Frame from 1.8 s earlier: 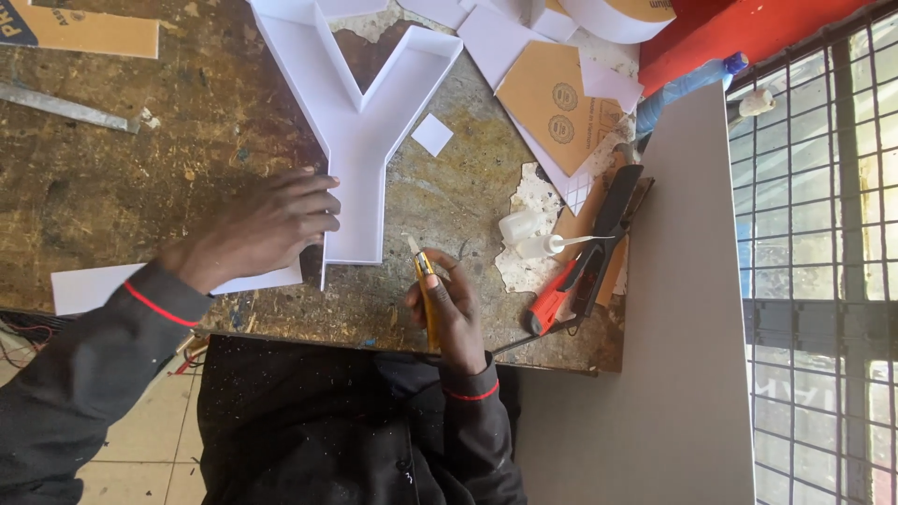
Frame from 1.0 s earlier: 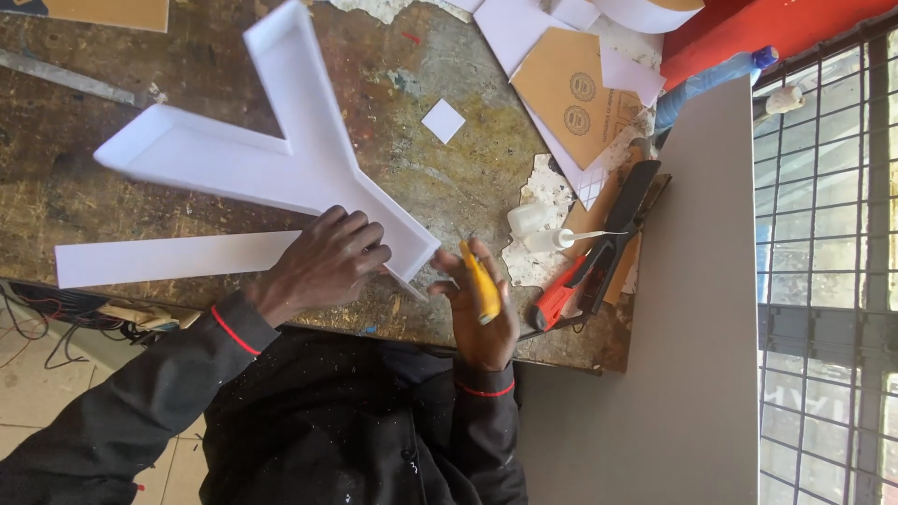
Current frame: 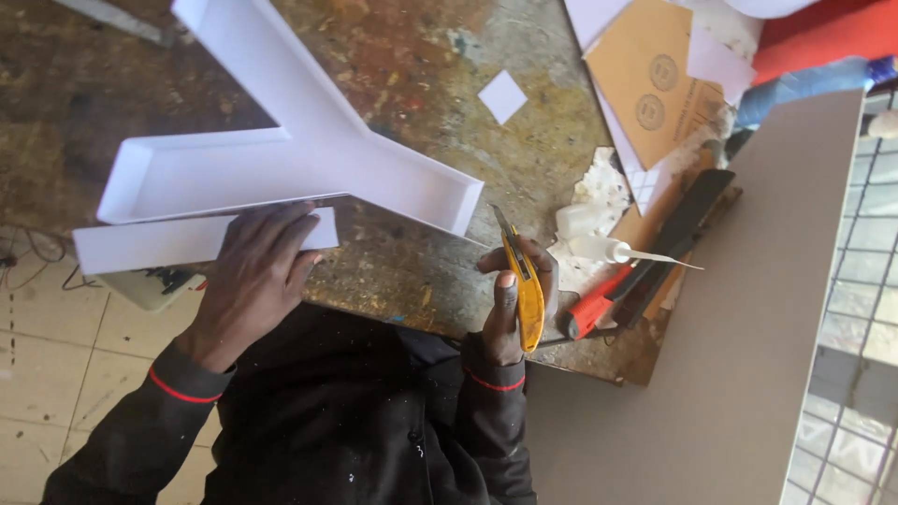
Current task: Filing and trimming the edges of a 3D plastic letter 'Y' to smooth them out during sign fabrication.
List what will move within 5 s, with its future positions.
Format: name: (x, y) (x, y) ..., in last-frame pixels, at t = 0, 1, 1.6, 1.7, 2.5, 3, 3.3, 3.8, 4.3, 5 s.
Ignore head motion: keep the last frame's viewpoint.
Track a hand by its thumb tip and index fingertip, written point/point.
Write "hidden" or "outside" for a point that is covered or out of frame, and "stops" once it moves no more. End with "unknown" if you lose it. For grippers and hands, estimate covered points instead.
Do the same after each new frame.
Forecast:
white plastic 3D letter Y: (312, 157) (333, 128) (379, 109) (385, 104) (376, 107) (355, 122) (340, 138) (334, 146) (335, 151) (337, 144)
yellow utility knife: (523, 283) (562, 271) (569, 205) (567, 207) (545, 212) (621, 218) (550, 231) (547, 232) (632, 262) (606, 222)
long white plastic strip: (205, 240) (486, 26) stops
left hand: (319, 255)/(318, 221) (482, 226)/(489, 212) (468, 207)/(471, 212) (460, 207)/(475, 212) (455, 217)/(462, 220) (452, 208)/(463, 215) (467, 220)/(476, 214) (469, 222)/(477, 216) (469, 208)/(473, 214) (474, 211)/(477, 211)
right hand: (511, 275)/(524, 241) (543, 249)/(551, 236) (556, 180)/(543, 189) (549, 180)/(538, 187) (526, 184)/(520, 187) (606, 181)/(578, 212) (523, 200)/(528, 208) (517, 200)/(513, 201) (570, 213)/(583, 205) (567, 182)/(559, 188)

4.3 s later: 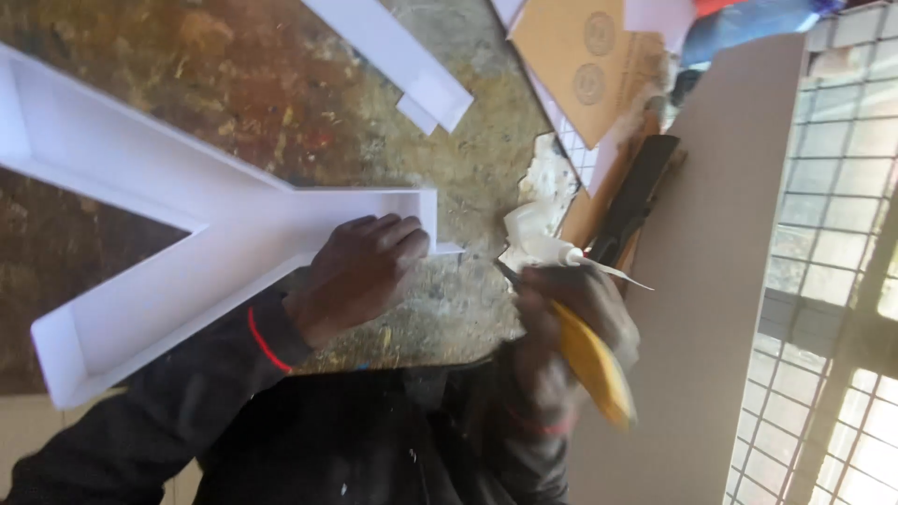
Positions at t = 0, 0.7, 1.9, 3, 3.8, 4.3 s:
white plastic 3D letter Y: (239, 229) (238, 227) (201, 235) (200, 231) (206, 233) (199, 237)
yellow utility knife: (578, 348) (549, 291) (464, 268) (502, 281) (447, 266) (507, 294)
left hand: (408, 249)/(413, 254) (413, 259)/(416, 258) (385, 271)/(380, 285) (381, 273)/(382, 293) (375, 281)/(388, 282) (375, 280)/(386, 287)
right hand: (511, 299)/(524, 276) (504, 258)/(498, 253) (436, 255)/(422, 239) (468, 256)/(451, 247) (420, 245)/(417, 249) (468, 260)/(452, 264)

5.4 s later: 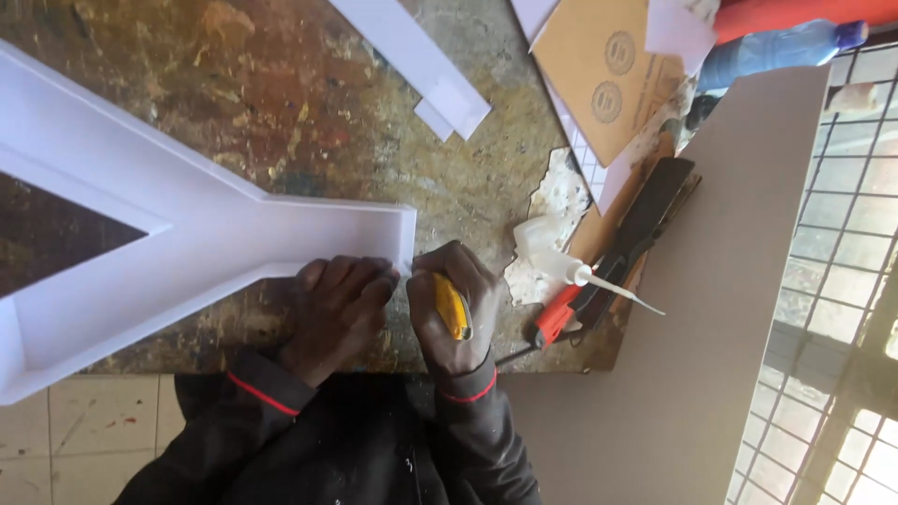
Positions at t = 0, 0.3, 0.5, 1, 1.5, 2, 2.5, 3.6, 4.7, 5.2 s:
white plastic 3D letter Y: (205, 233) (205, 238) (206, 231) (205, 234) (206, 235) (204, 235) (203, 232) (206, 227) (222, 224) (214, 226)
yellow utility knife: (446, 302) (595, 430) (481, 277) (450, 290) (465, 319) (451, 287) (492, 293) (507, 324) (462, 282) (448, 286)
left hand: (392, 270)/(387, 287) (377, 281)/(383, 298) (387, 284)/(389, 294) (392, 279)/(392, 286) (392, 280)/(389, 294) (396, 280)/(390, 294) (382, 277)/(379, 303) (377, 280)/(385, 286) (376, 285)/(382, 294) (389, 275)/(390, 281)
right hand: (423, 273)/(416, 270) (544, 369)/(529, 356) (444, 259)/(436, 255) (425, 269)/(416, 263) (439, 285)/(428, 286) (425, 266)/(416, 263) (453, 271)/(444, 266) (452, 317)/(450, 306) (442, 254)/(431, 249) (431, 252)/(423, 251)

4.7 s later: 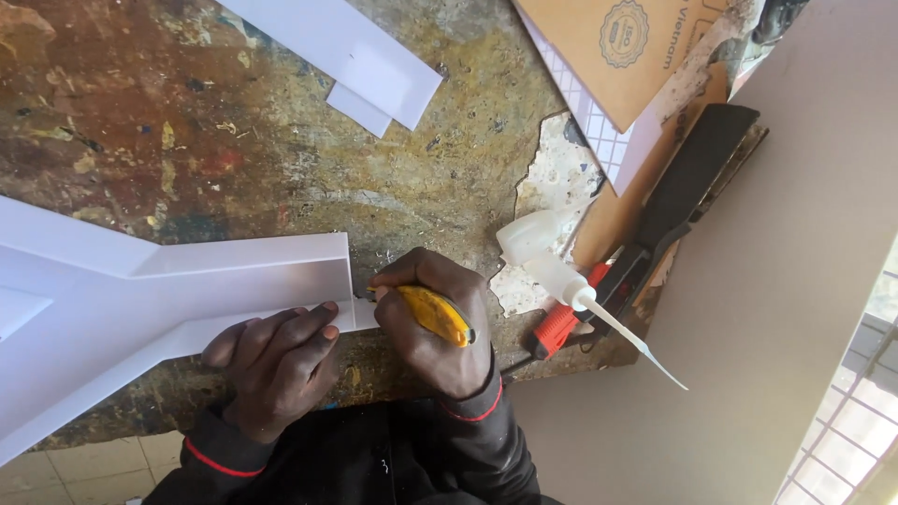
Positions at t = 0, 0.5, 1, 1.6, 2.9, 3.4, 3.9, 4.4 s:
white plastic 3D letter Y: (95, 299) (94, 297) (93, 297) (101, 300) (81, 324) (83, 323) (55, 350) (9, 384)
yellow utility knife: (428, 311) (409, 321) (455, 349) (541, 433) (379, 20) stops
small white plastic offcut: hidden hidden hidden hidden (379, 277) (383, 274) (433, 172) (433, 172)
left hand: (325, 322)/(330, 338) (336, 313)/(337, 321) (336, 318)/(330, 344) (339, 310)/(339, 329) (343, 311)/(341, 327) (350, 310)/(343, 326) (309, 353)/(311, 354) (148, 409)/(151, 399)
right hand: (388, 295)/(375, 289) (368, 302)/(360, 297) (374, 366)/(370, 341) (460, 457)/(472, 410) (377, 300)/(378, 310) (379, 303)/(386, 303) (413, 314)/(421, 287) (307, 368)/(288, 366)

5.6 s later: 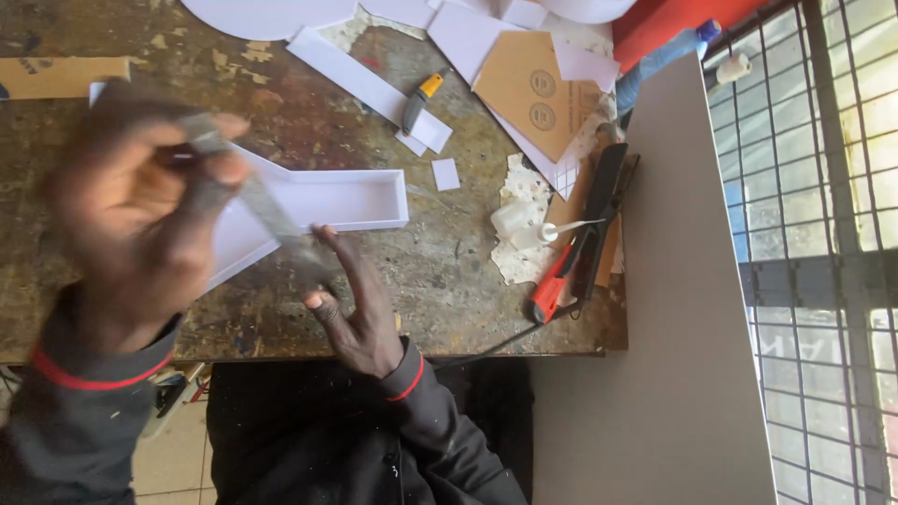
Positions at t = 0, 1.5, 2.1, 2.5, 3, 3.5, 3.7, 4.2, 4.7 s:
white plastic 3D letter Y: (250, 199) (243, 205) (238, 209) (242, 199) (241, 202) (236, 191) (239, 196) (238, 194) (268, 182)
flat metal file: (260, 203) (394, 256) (403, 234) (402, 242) (395, 250) (396, 231) (402, 235) (408, 221) (473, 232)
left hand: (231, 146)/(229, 130) (381, 226)/(385, 220) (389, 254)/(380, 228) (374, 230)/(385, 224) (375, 229)/(383, 226) (373, 230)/(385, 226) (372, 224)/(385, 225) (374, 226)/(383, 221) (384, 194)/(383, 181)
right hand: (315, 294)/(321, 242) (390, 283)/(394, 251) (395, 272)/(398, 241) (394, 282)/(394, 251) (393, 277)/(393, 249) (393, 268)/(394, 238) (393, 275)/(394, 242) (414, 263)/(408, 235) (447, 301)/(458, 255)

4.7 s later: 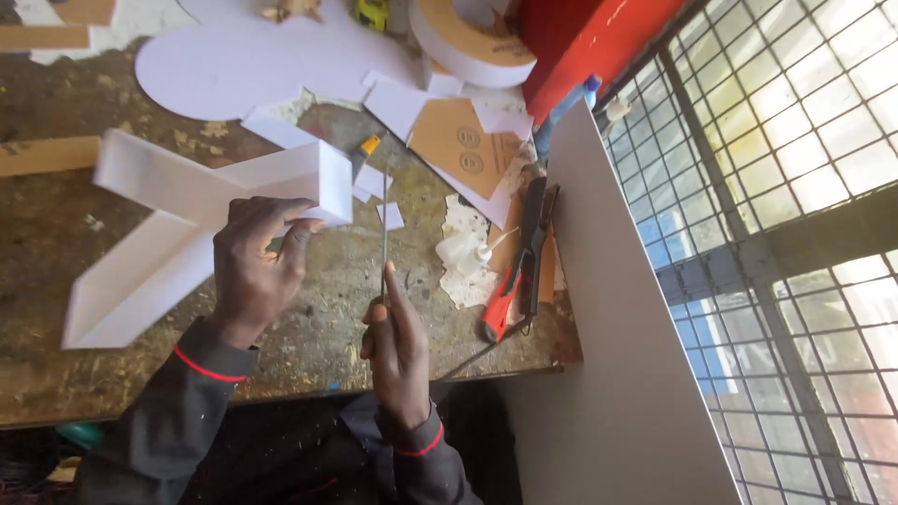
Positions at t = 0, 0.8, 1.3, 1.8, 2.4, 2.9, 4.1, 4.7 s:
white plastic 3D letter Y: (210, 213) (252, 180) (251, 173) (262, 163) (243, 154) (253, 151) (275, 171) (272, 155)
flat metal file: (386, 231) (354, 158) (381, 87) (400, 81) (379, 70) (356, 141) (397, 149) (398, 101)
left hand: (317, 219)/(315, 208) (345, 149)/(341, 158) (346, 144)/(341, 162) (354, 149)/(340, 173) (338, 127)/(324, 157) (344, 140)/(331, 169) (364, 161)/(375, 169) (354, 135)/(379, 143)
right hand: (384, 310)/(391, 269) (345, 251)/(361, 202) (358, 200)/(375, 153) (369, 194)/(384, 146) (352, 199)/(364, 146) (354, 230)/(364, 172) (365, 228)/(389, 193) (354, 201)/(378, 163)

